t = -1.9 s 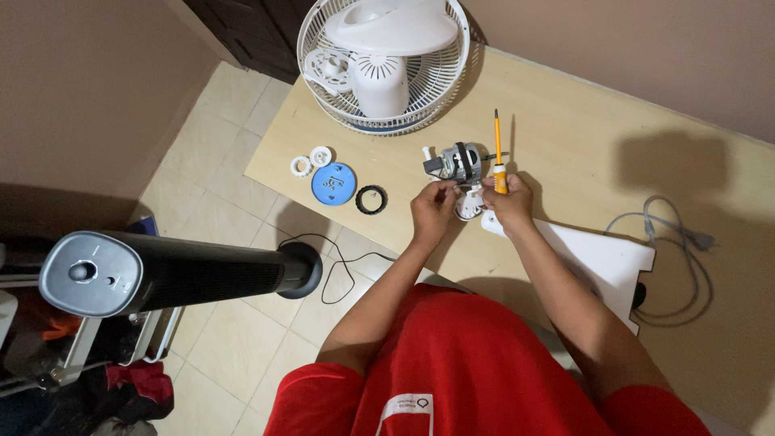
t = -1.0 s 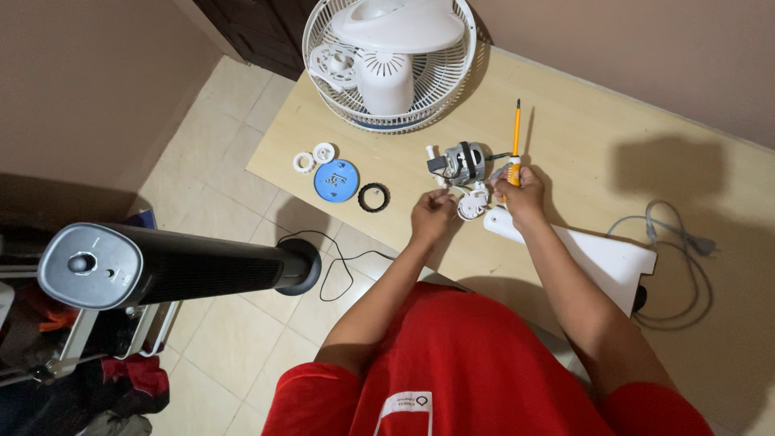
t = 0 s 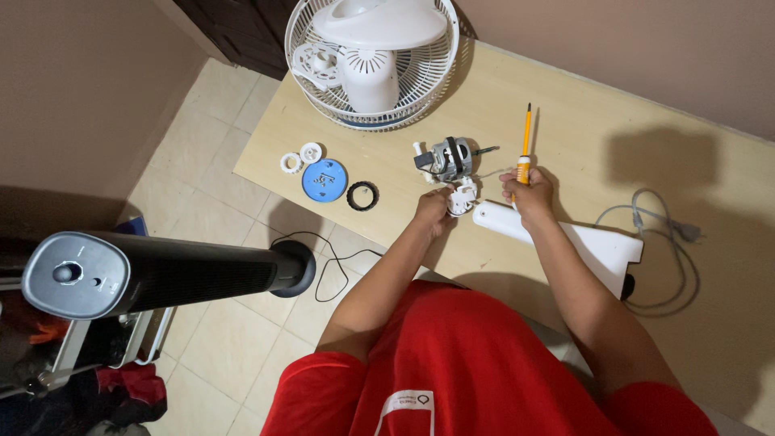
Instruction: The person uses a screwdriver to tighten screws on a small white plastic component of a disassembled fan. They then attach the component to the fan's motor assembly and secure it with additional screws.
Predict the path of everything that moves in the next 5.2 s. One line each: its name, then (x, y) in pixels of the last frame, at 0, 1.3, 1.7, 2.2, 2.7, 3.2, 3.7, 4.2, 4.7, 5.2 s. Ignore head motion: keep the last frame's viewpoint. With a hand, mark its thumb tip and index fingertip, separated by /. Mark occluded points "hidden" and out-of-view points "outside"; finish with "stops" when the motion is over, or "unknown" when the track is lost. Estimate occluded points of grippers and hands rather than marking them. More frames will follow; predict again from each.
orange screwdriver: (524, 160) (531, 167) (531, 168) (502, 151) (487, 151) (536, 139) (552, 146) (543, 144) (530, 150) (520, 151)
metal fan motor: (448, 157) (448, 157) (447, 160) (454, 159) (459, 159) (495, 150) (519, 147) (506, 145) (492, 156) (486, 159)
small white plastic bracket with metal link: (461, 197) (459, 207) (460, 208) (460, 208) (460, 208) (495, 200) (509, 197) (501, 196) (486, 206) (481, 208)
left hand: (452, 186)/(455, 190) (443, 193)/(451, 192) (421, 181)/(410, 160) (427, 174)/(424, 162) (441, 173)/(434, 160) (458, 147)/(462, 136) (484, 162)/(490, 145) (500, 169)/(483, 170) (485, 174)/(480, 161) (475, 179)/(478, 166)
right hand: (506, 185)/(513, 174) (518, 190)/(528, 184) (519, 189)/(531, 184) (493, 170)/(507, 168) (464, 177)/(483, 169) (511, 161)/(514, 156) (531, 164)/(528, 160) (522, 161)/(522, 155) (502, 173)/(509, 167) (491, 178)/(502, 167)

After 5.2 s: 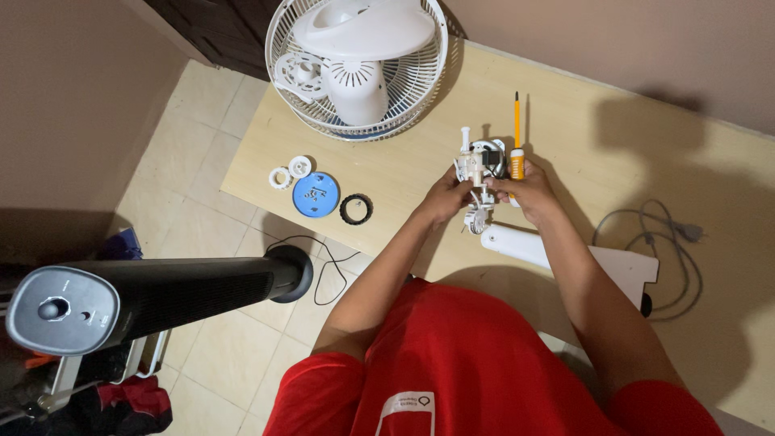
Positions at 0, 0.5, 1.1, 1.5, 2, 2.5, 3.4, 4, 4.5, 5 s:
orange screwdriver: (517, 153) (513, 154) (509, 145) (507, 145) (525, 181) (517, 184) (522, 190) (524, 194) (515, 198) (519, 197)
metal fan motor: (482, 161) (480, 164) (474, 156) (470, 154) (473, 154) (471, 152) (474, 153) (470, 151) (460, 154) (455, 156)
left hand: (471, 181)/(474, 167) (468, 185)/(470, 171) (476, 186)/(459, 157) (474, 175)/(457, 166) (475, 177)/(456, 168) (474, 174)/(457, 165) (482, 185)/(459, 162) (477, 183)/(460, 159) (470, 185)/(453, 161) (469, 185)/(460, 170)
right hand: (488, 182)/(498, 170) (484, 188)/(499, 175) (480, 173)/(497, 164) (480, 172)/(498, 163) (489, 193)/(496, 193) (493, 195)/(490, 197) (489, 201)/(494, 199) (488, 204)/(497, 206) (480, 213)/(496, 209) (485, 214)/(498, 208)

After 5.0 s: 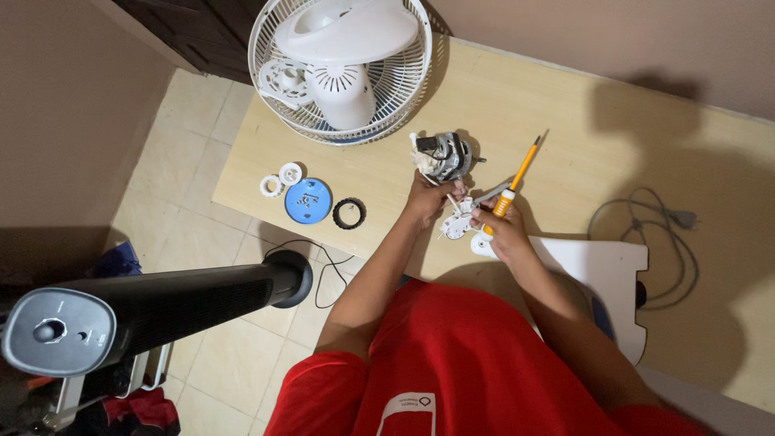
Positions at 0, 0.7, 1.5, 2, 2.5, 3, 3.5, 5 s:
orange screwdriver: (509, 194) (501, 186) (500, 186) (500, 184) (499, 184) (493, 182) (493, 182) (493, 191)
left hand: (459, 184)/(449, 169) (459, 185)/(447, 171) (462, 189)/(456, 177) (457, 190)/(453, 182) (451, 188)/(452, 187) (446, 191)/(448, 193) (442, 226)/(448, 215) (439, 221)/(442, 214)
right hand: (476, 212)/(489, 205) (480, 217)/(487, 202) (485, 220)/(486, 206) (482, 217)/(470, 200) (478, 212)/(486, 202) (468, 206)/(479, 198) (461, 206)/(475, 197) (467, 216)/(476, 208)

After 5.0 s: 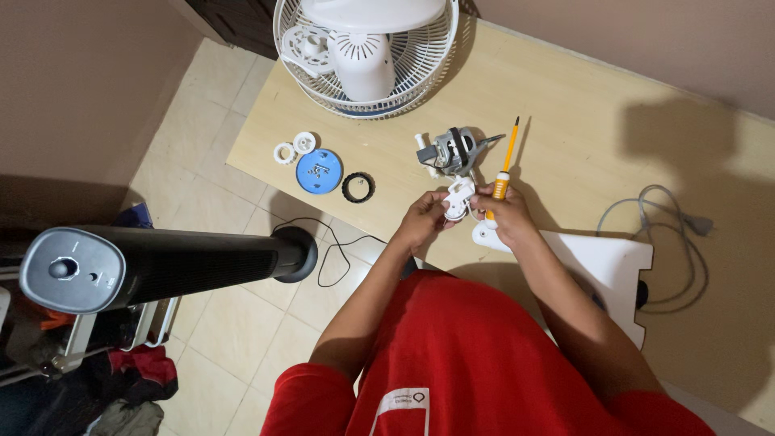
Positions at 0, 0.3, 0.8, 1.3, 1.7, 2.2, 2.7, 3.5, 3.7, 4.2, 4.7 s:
left hand: (447, 203)/(450, 196) (449, 204)/(452, 204) (444, 198)/(449, 194) (443, 200)/(448, 191) (442, 201)/(442, 189) (429, 195)/(429, 185) (427, 196)/(427, 191) stops

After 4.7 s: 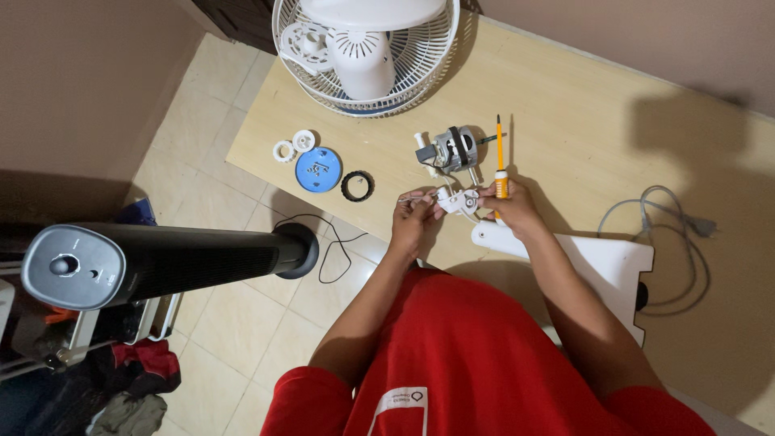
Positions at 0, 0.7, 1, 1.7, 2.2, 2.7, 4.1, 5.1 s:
orange screwdriver: (501, 174) (507, 173) (503, 174) (491, 181) (478, 185) (494, 180) (500, 177) (510, 165)
metal fan motor: (453, 148) (453, 148) (453, 148) (453, 148) (453, 148) (453, 148) (451, 147) (482, 107)
small white plastic bracket with metal link: (458, 201) (459, 201) (459, 203) (460, 202) (458, 202) (463, 203) (465, 210) (464, 183)
left hand: (426, 198)/(423, 193) (426, 198)/(424, 190) (429, 197)/(424, 192) (443, 206)/(433, 188) (449, 196)/(446, 183) (471, 187)/(460, 179) (440, 170)/(427, 149) (456, 128)/(455, 107)
right hand: (482, 201)/(489, 193) (488, 200)/(495, 192) (484, 201)/(492, 194) (474, 211)/(482, 199) (464, 218)/(473, 205) (468, 206)/(482, 197) (478, 204)/(488, 195) (478, 183)/(492, 178)

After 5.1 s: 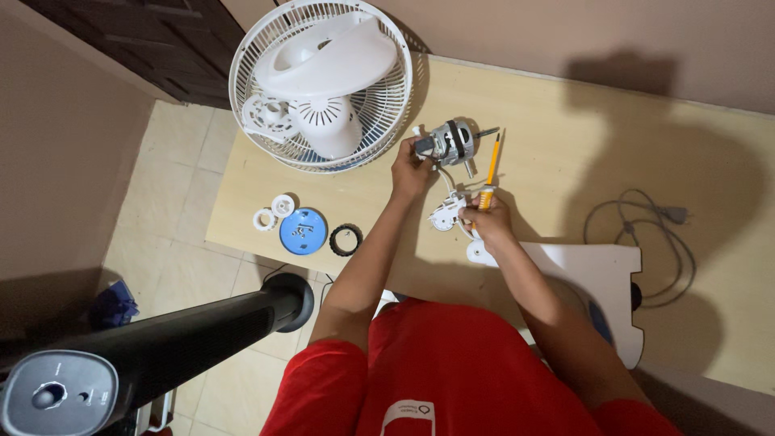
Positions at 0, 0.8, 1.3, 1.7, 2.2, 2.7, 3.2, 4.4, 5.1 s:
orange screwdriver: (488, 188) (496, 186) (518, 173) (502, 171) (480, 169) (478, 168) (478, 168) (472, 179) (467, 185)
small white plastic bracket with metal link: (448, 212) (449, 200) stops
left hand: (430, 161)/(425, 142) (456, 204)/(450, 189) (460, 204)/(454, 189) (463, 204)/(458, 188) (463, 204)/(457, 187) (465, 202)/(460, 186) (465, 201)/(461, 185) (460, 203)/(455, 188) (458, 201)/(453, 185)
right hand: (461, 210)/(473, 203) (470, 210)/(473, 201) (547, 191)/(545, 168) (516, 177)/(515, 157) (491, 172)/(485, 153) (486, 170)/(480, 151) (486, 170)/(478, 151) (478, 182)/(474, 164) (471, 181)/(485, 163)

